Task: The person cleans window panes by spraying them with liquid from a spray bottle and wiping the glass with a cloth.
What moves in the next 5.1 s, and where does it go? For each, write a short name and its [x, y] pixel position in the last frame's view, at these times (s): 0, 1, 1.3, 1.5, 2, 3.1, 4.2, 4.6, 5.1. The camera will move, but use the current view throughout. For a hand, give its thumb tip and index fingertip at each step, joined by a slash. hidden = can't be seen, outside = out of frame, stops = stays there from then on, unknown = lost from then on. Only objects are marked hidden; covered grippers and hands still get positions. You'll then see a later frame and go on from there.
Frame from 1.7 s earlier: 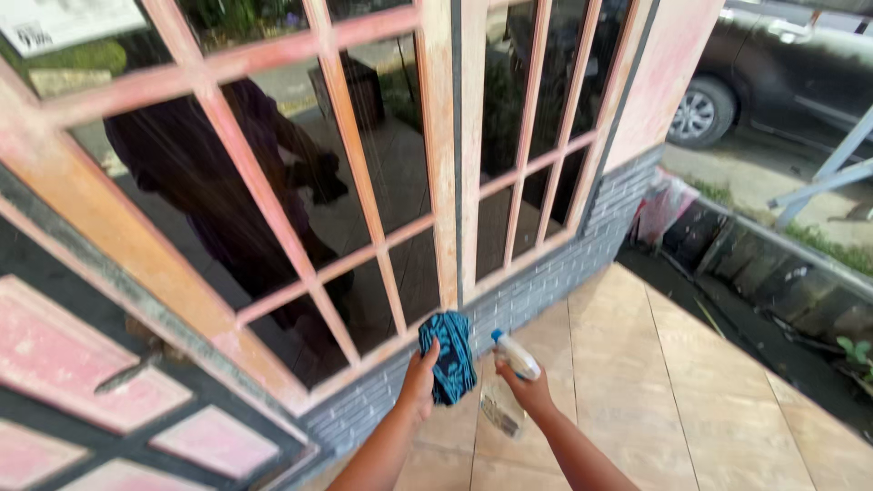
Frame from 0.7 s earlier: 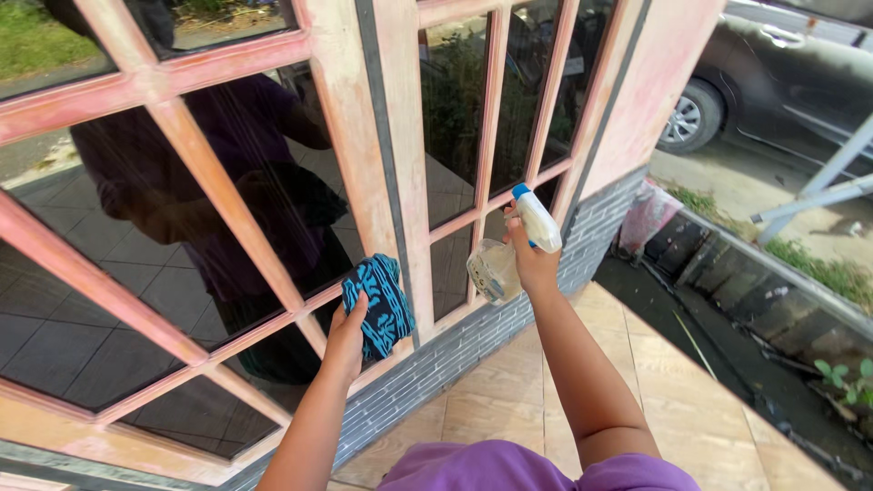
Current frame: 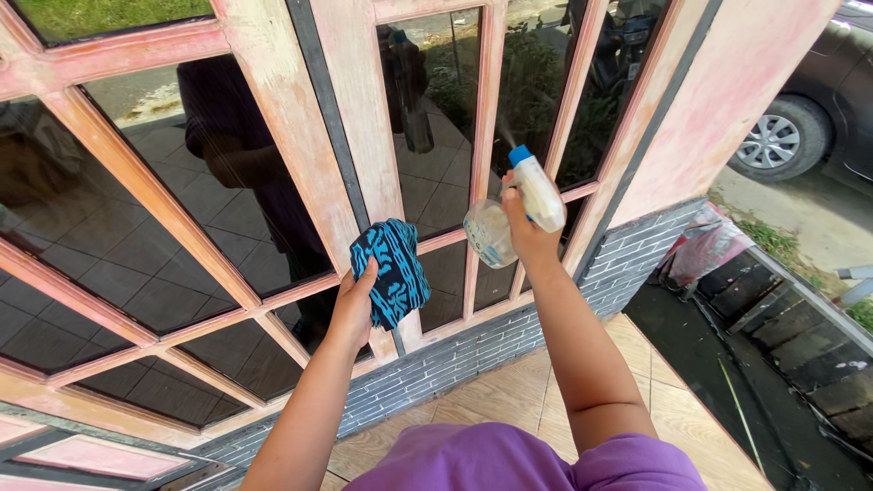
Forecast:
blue and black patterned cloth: [390, 273] [422, 278] [427, 279] [420, 283] [331, 331] outside outside [2, 452] [313, 436]
clear spray bottle with white and blue head: [513, 213] [512, 258] [507, 276] [498, 276] [393, 313] [14, 426] [30, 393] [36, 390] [36, 390]
left hand: [370, 259]/[386, 255] [404, 263]/[412, 263] [412, 261]/[416, 264] [403, 268]/[410, 270] [306, 326]/[319, 320] outside outside outside/[16, 424] [296, 414]/[315, 386]
right hand: [508, 191]/[512, 173] [513, 241]/[516, 232] [502, 255]/[507, 249] [492, 256]/[498, 249] [378, 298]/[376, 287] outside outside [80, 399]/[88, 380] [335, 421]/[326, 413]

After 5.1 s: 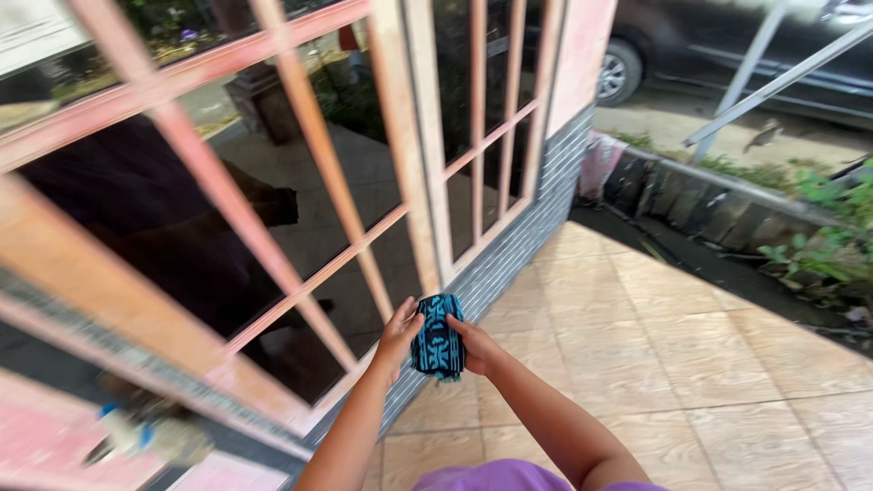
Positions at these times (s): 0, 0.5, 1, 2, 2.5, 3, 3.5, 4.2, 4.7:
blue and black patterned cloth: [438, 336] [513, 268] [493, 232] [448, 203] [470, 189] [455, 197] [460, 217] [455, 128] [431, 147]
left hand: [423, 317]/[418, 302] [461, 260]/[444, 237] [457, 220]/[457, 191] [431, 187]/[436, 160] [438, 178]/[444, 153] [433, 170]/[437, 143] [431, 169]/[437, 142] [433, 144]/[432, 119] [423, 139]/[406, 114]
right hand: [449, 316]/[435, 320] [533, 251]/[513, 246] [504, 219]/[490, 218] [456, 200]/[451, 187] [481, 184]/[474, 175] [462, 193]/[461, 177] [466, 211]/[460, 196] [449, 149]/[454, 127] [426, 172]/[422, 154]

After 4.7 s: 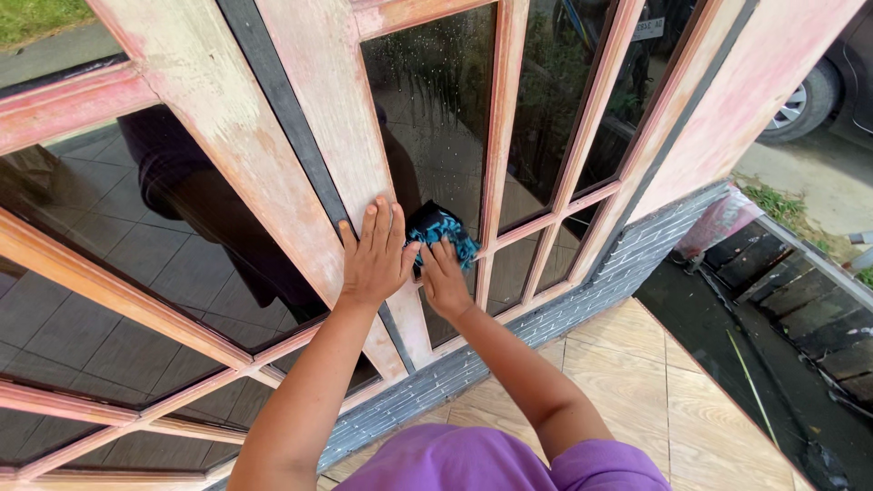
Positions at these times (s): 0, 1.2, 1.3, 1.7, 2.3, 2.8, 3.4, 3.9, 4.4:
blue and black patterned cloth: [441, 237] [480, 210] [481, 226] [499, 232] [459, 252] [465, 171] [454, 64] [447, 53] [428, 85]
left hand: [414, 243]/[395, 207] [459, 200]/[467, 194] [467, 210]/[475, 196] [470, 229]/[450, 205] [430, 260]/[426, 249] [438, 210]/[430, 181] [419, 158]/[376, 110] [400, 165]/[353, 118] [398, 176]/[356, 128]
right hand: [424, 268]/[424, 246] [495, 194]/[503, 171] [490, 208]/[493, 183] [525, 198]/[531, 190] [482, 236]/[491, 235] [438, 217]/[462, 169] [446, 102]/[429, 47] [438, 86]/[403, 47] [426, 113]/[396, 74]

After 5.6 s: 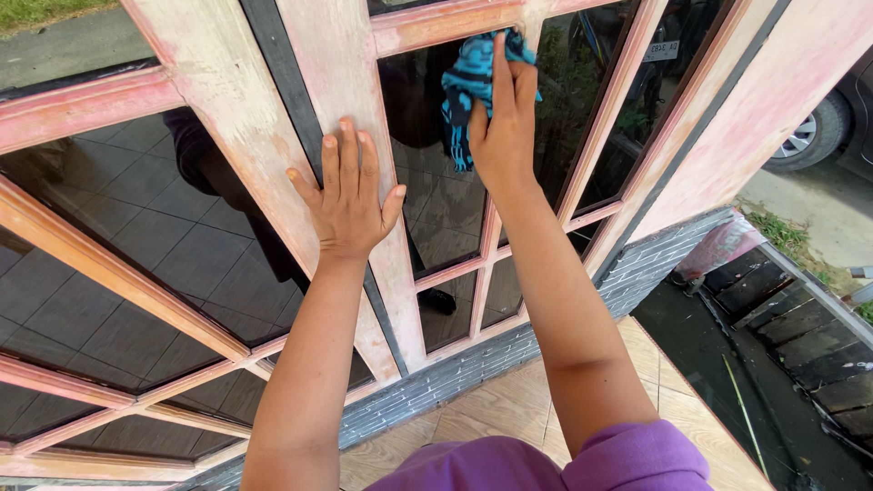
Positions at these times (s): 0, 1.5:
blue and black patterned cloth: [480, 90] [472, 115]
right hand: [482, 103]/[501, 42] [471, 132]/[487, 107]

